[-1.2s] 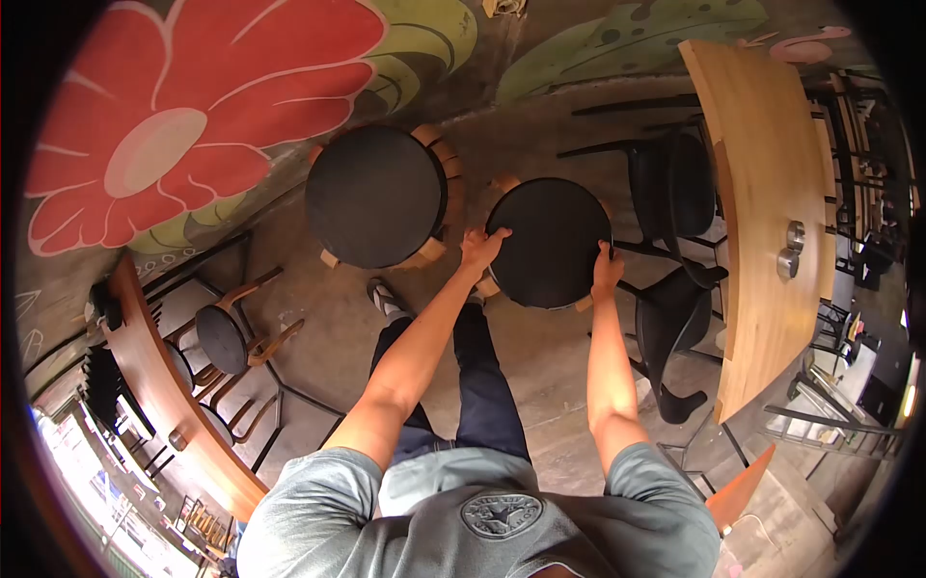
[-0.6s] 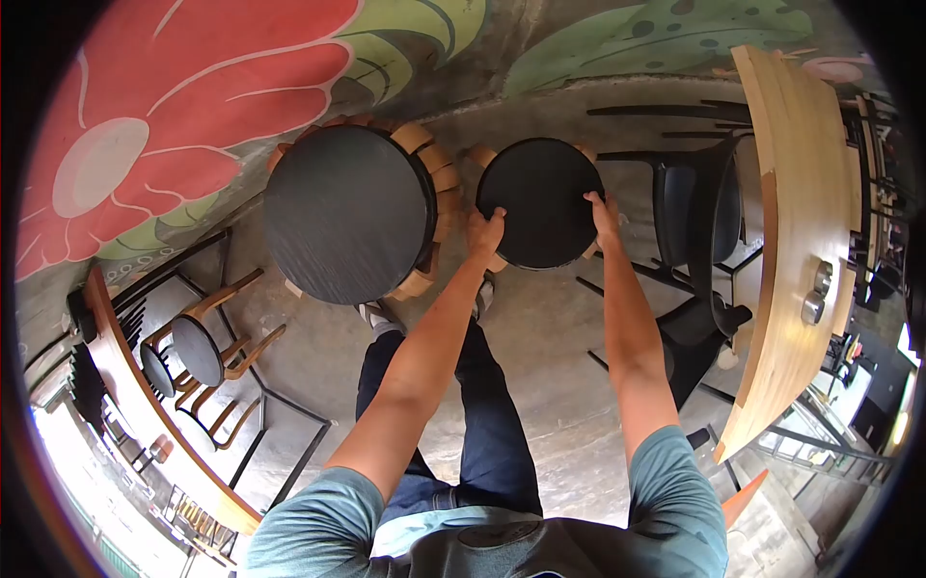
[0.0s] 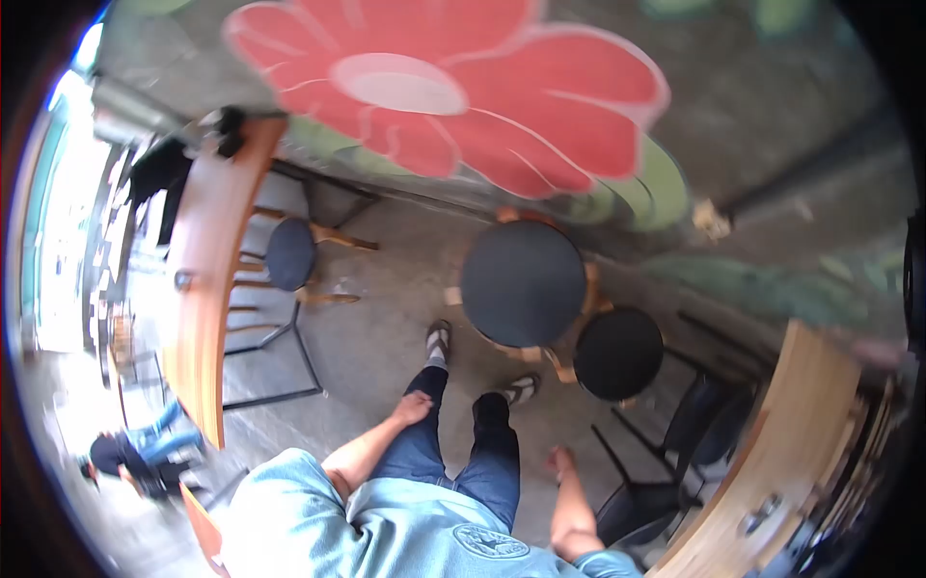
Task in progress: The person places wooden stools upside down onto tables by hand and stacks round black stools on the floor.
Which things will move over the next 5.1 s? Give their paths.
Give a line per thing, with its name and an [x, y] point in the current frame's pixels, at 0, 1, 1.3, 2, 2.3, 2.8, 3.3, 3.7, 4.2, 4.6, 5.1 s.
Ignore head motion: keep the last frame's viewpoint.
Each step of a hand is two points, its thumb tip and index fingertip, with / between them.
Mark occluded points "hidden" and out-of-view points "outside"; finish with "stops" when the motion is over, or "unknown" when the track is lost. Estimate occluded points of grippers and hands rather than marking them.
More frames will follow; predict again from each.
round black stool with wooden legs: [289, 253] [294, 253] [297, 253] [286, 341] [301, 386] [415, 553] outside [618, 509] [668, 451] [647, 385] [631, 365]
left hand: [428, 404]/[430, 403] [274, 273]/[289, 283] [269, 275]/[285, 289] [249, 333]/[263, 353] [246, 358]/[265, 374] [364, 514]/[379, 504] [457, 573]/[476, 549] [533, 516]/[548, 487] [595, 488]/[594, 459] [604, 402]/[590, 401] [596, 370]/[574, 368]
right hand: [558, 444]/[554, 447] [378, 381]/[377, 385] [394, 387]/[392, 390] [390, 434]/[389, 437] [377, 445]/[385, 444] outside outside [689, 516]/[674, 527] [734, 428]/[727, 432] [696, 362]/[699, 369] [666, 353]/[673, 361]

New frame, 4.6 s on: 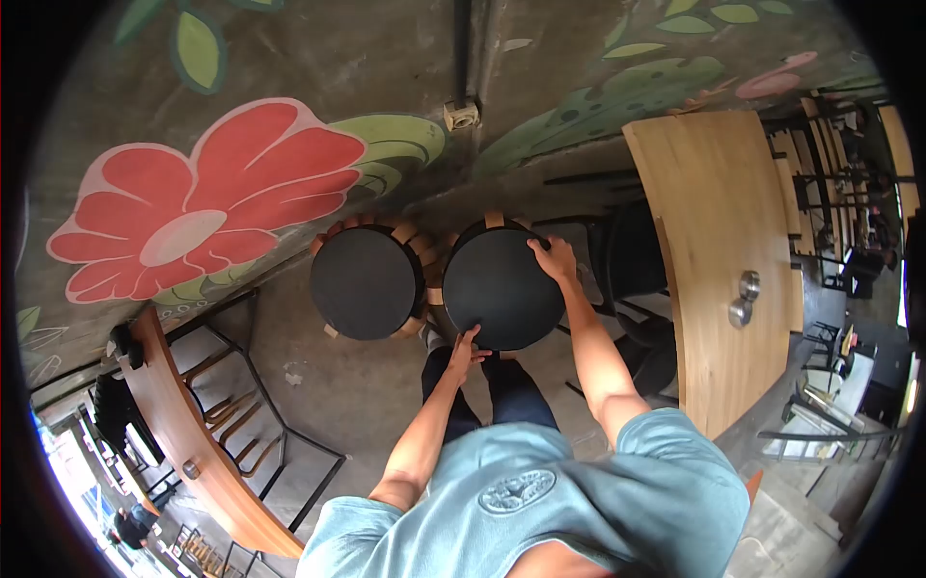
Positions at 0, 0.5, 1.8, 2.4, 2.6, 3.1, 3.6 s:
round black stool with wooden legs: [477, 228] [477, 228] [460, 371] [343, 498] [311, 497] [244, 397] [231, 321]
round black stool with wooden legs: [503, 289] [505, 271] [496, 396] [394, 501] [360, 501] [284, 415] [261, 345]
left hand: [479, 327]/[477, 329] [479, 295]/[465, 305] [440, 396]/[444, 399] [355, 506]/[368, 507] [330, 507]/[340, 500] [250, 427]/[264, 420] [225, 346]/[242, 348]
right hand: [531, 240]/[548, 239] [528, 237]/[545, 236] [534, 370]/[540, 363] [399, 482]/[404, 473] [355, 489]/[362, 476] [286, 393]/[301, 379] [271, 326]/[279, 325]

